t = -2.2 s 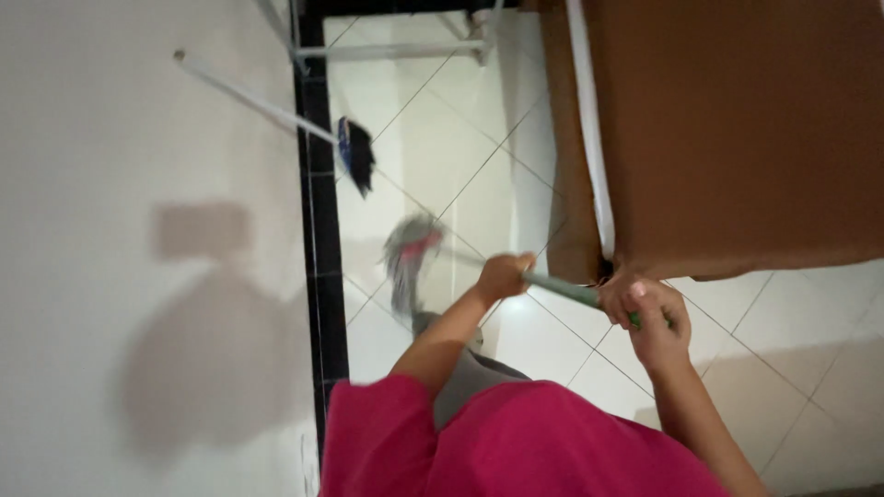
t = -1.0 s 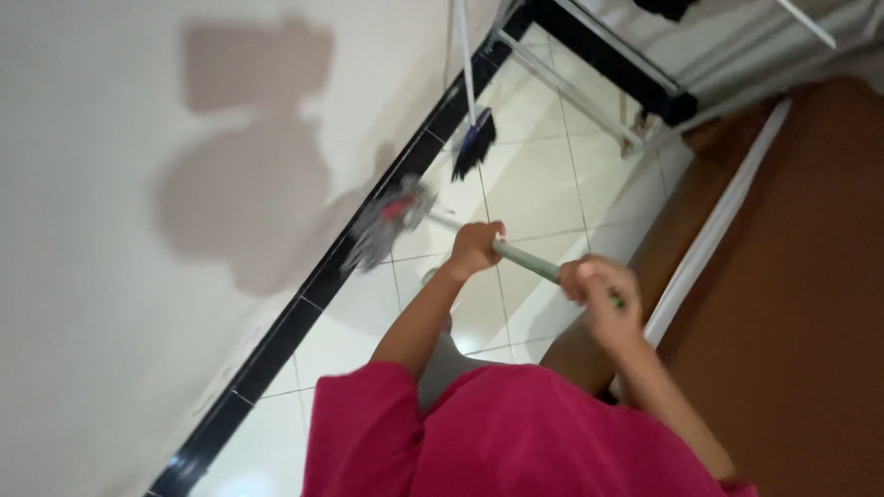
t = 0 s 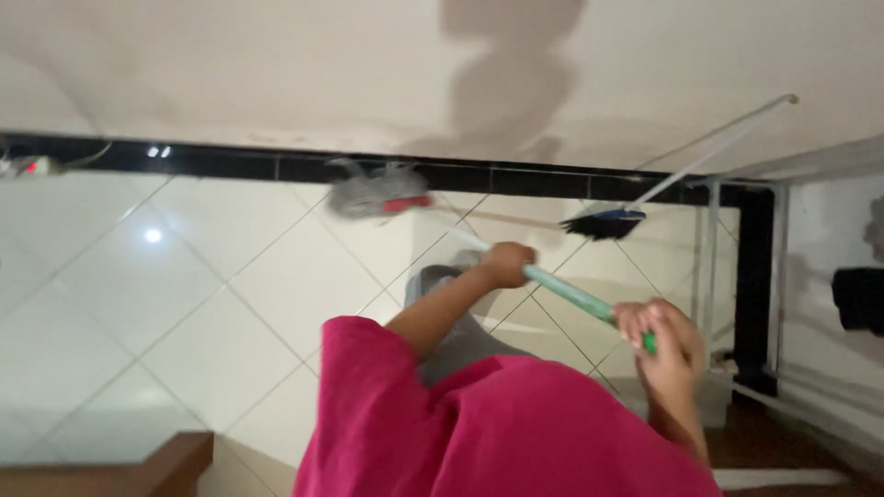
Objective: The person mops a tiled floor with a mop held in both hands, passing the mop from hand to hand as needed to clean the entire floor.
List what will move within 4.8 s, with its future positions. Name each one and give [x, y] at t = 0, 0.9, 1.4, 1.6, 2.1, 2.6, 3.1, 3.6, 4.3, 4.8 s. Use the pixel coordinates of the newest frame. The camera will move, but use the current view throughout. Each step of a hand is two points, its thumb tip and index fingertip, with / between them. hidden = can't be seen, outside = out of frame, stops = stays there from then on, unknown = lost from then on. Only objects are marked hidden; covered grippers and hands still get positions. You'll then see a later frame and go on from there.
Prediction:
string mop with green handle: [478, 243] [337, 350] [229, 376] [202, 464] [139, 439] outside outside [203, 470] [317, 409] [267, 424]
left hand: [530, 274]/[528, 269] [416, 331]/[411, 323] [332, 341]/[322, 341] [304, 400]/[297, 400] [241, 367]/[238, 360] [211, 421]/[206, 428] [301, 415]/[302, 407] [280, 390]/[266, 388] [385, 343]/[384, 340] [346, 344]/[341, 346]
right hand: [659, 310]/[647, 337] [485, 388]/[488, 413] [286, 483]/[303, 493] [243, 461]/[262, 485] [164, 469]/[188, 486] outside [234, 445]/[258, 466] outside [408, 377]/[426, 401] [327, 483]/[350, 477]

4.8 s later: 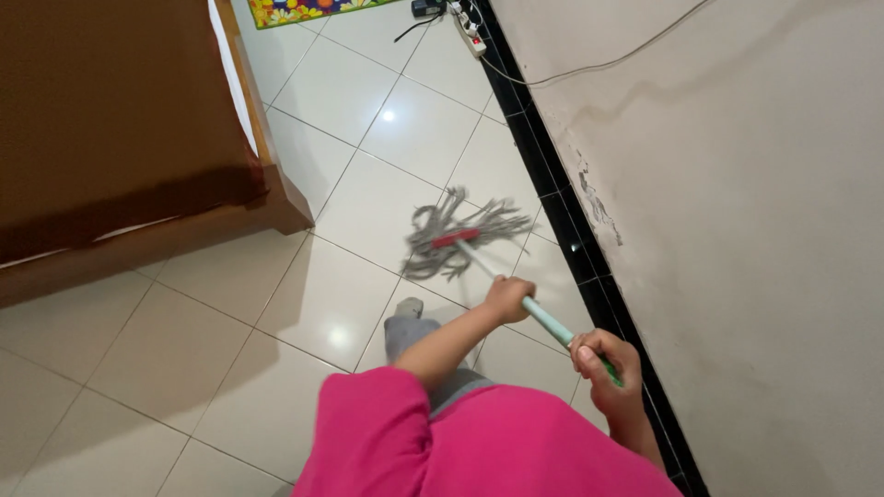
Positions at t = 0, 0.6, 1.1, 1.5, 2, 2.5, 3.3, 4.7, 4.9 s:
string mop with green handle: [490, 273] [448, 264] [530, 161] [446, 176] [467, 123] [560, 195] [571, 214] [642, 401] [585, 349]
left hand: [534, 307]/[529, 303] [484, 292]/[485, 291] [541, 223]/[540, 212] [493, 225]/[481, 222] [486, 182]/[489, 178] [574, 266]/[576, 264] [560, 276]/[558, 273] [592, 448]/[595, 448] [542, 408]/[543, 403]
right hand: [583, 347]/[587, 364] [608, 288]/[600, 311] [556, 210]/[560, 224] [644, 147]/[590, 174] [546, 160]/[538, 181] [661, 225]/[640, 235] [641, 290]/[618, 295] outside [592, 471]/[589, 482]

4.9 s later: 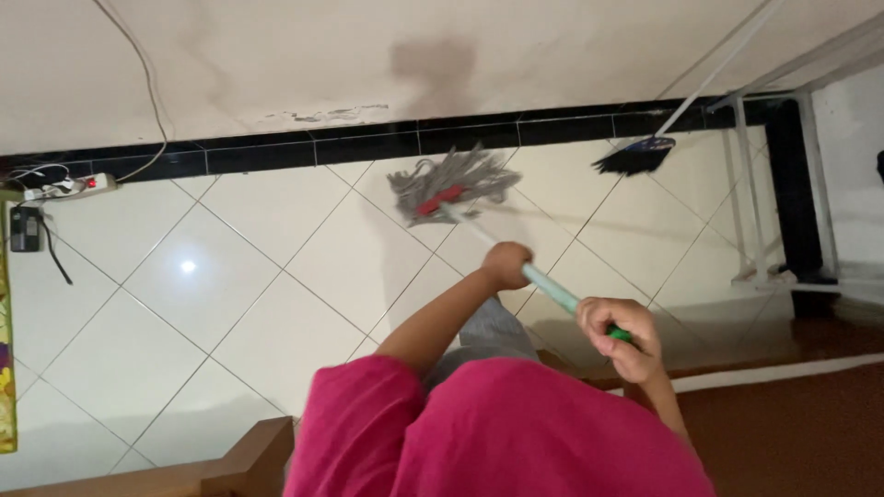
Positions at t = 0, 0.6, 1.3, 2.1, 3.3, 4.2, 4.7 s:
string mop with green handle: [486, 240] [396, 333] [509, 366] [678, 388] [772, 333] [800, 290] [829, 255]
left hand: [530, 278]/[525, 273] [445, 361]/[446, 348] [537, 410]/[538, 402] [660, 438]/[656, 432] [735, 394]/[726, 385] [752, 350]/[753, 344] [796, 311]/[802, 305]
right hand: [597, 338]/[606, 343] [533, 404]/[512, 398] outside outside outside/[870, 458] outside outside

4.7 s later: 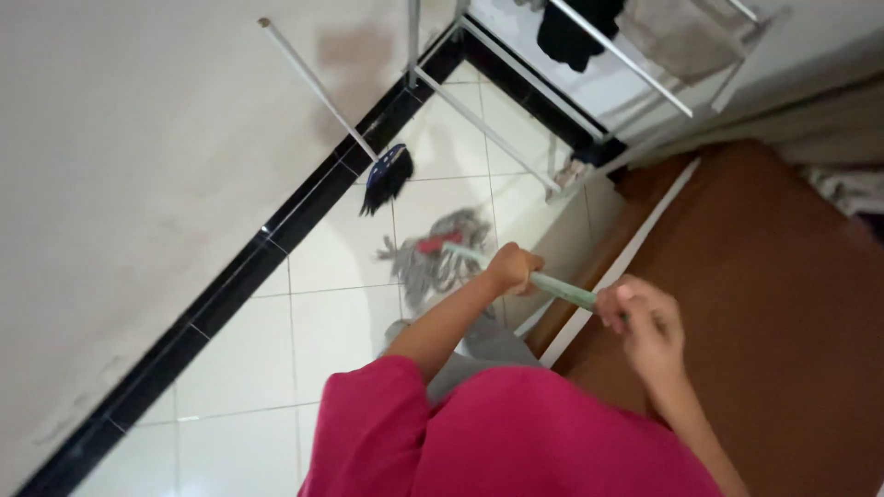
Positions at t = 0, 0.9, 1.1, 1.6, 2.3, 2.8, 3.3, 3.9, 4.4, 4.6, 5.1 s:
string mop with green handle: [483, 260] [384, 355] [366, 338] [300, 374] outside [319, 444] [410, 467] [356, 466] outside outside outside
left hand: [532, 283]/[533, 275] [430, 317]/[427, 315] [423, 289]/[415, 288] [363, 310]/[357, 308] [350, 430]/[347, 431] [326, 354]/[323, 353] [395, 396]/[389, 397] [345, 370]/[341, 370] outside outside outside
right hand: [627, 291]/[613, 315] [498, 305]/[514, 313] [469, 288]/[485, 305] [389, 408]/[395, 394] [296, 468]/[320, 470] [333, 401]/[343, 392] [389, 386]/[402, 384] [345, 461]/[357, 442] outside outside outside

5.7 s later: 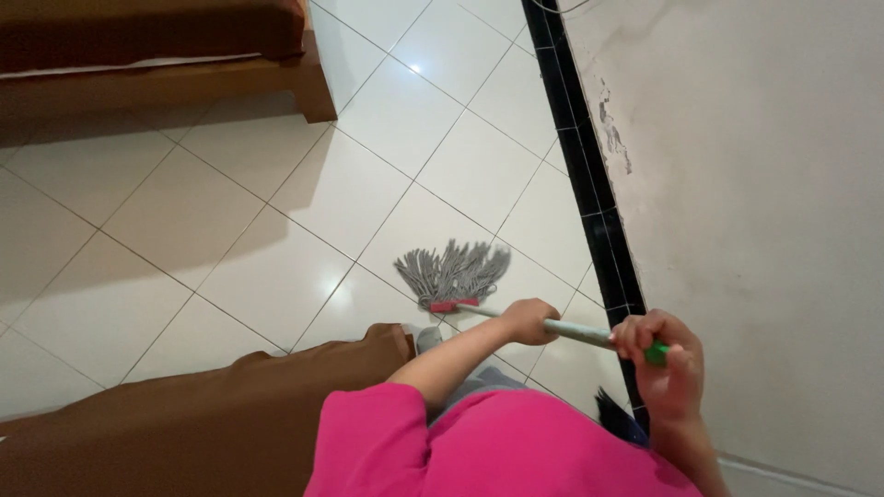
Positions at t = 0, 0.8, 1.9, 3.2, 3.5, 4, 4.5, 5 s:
string mop with green handle: [501, 316] [572, 307] [700, 313] [725, 233] [704, 135] [608, 82] [645, 112] [536, 94]
left hand: [555, 335]/[551, 332] [601, 327]/[603, 320] [709, 350]/[716, 347] [717, 296]/[715, 298] [697, 214]/[693, 213] [599, 146]/[602, 139] [659, 173]/[655, 171] [533, 149]/[537, 137]
right hand: [668, 343]/[640, 348] [739, 322]/[726, 353] [852, 338]/[844, 362] [855, 182]/[850, 207] [864, 138]/[859, 160] [704, 127]/[704, 133] [812, 116]/[809, 130] [636, 120]/[645, 129]

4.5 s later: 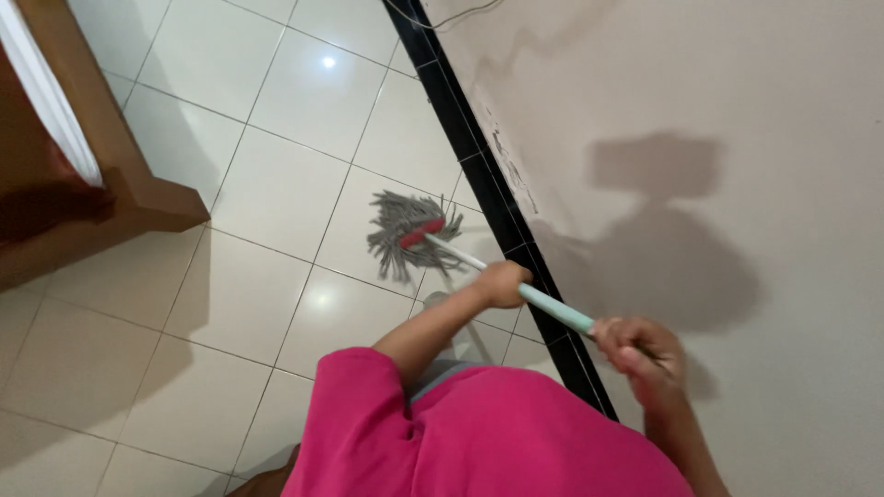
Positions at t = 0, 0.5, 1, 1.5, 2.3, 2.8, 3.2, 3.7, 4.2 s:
string mop with green handle: [479, 266] [359, 253] [437, 286] [527, 370] [412, 452] outside outside outside outside
left hand: [528, 297]/[526, 291] [398, 271]/[399, 255] [478, 296]/[482, 289] [556, 390]/[562, 380] [444, 435]/[441, 426] outside outside outside outside
right hand: [624, 349]/[626, 360] [449, 322]/[462, 328] [566, 358]/[565, 377] outside outside outside outside outside outside

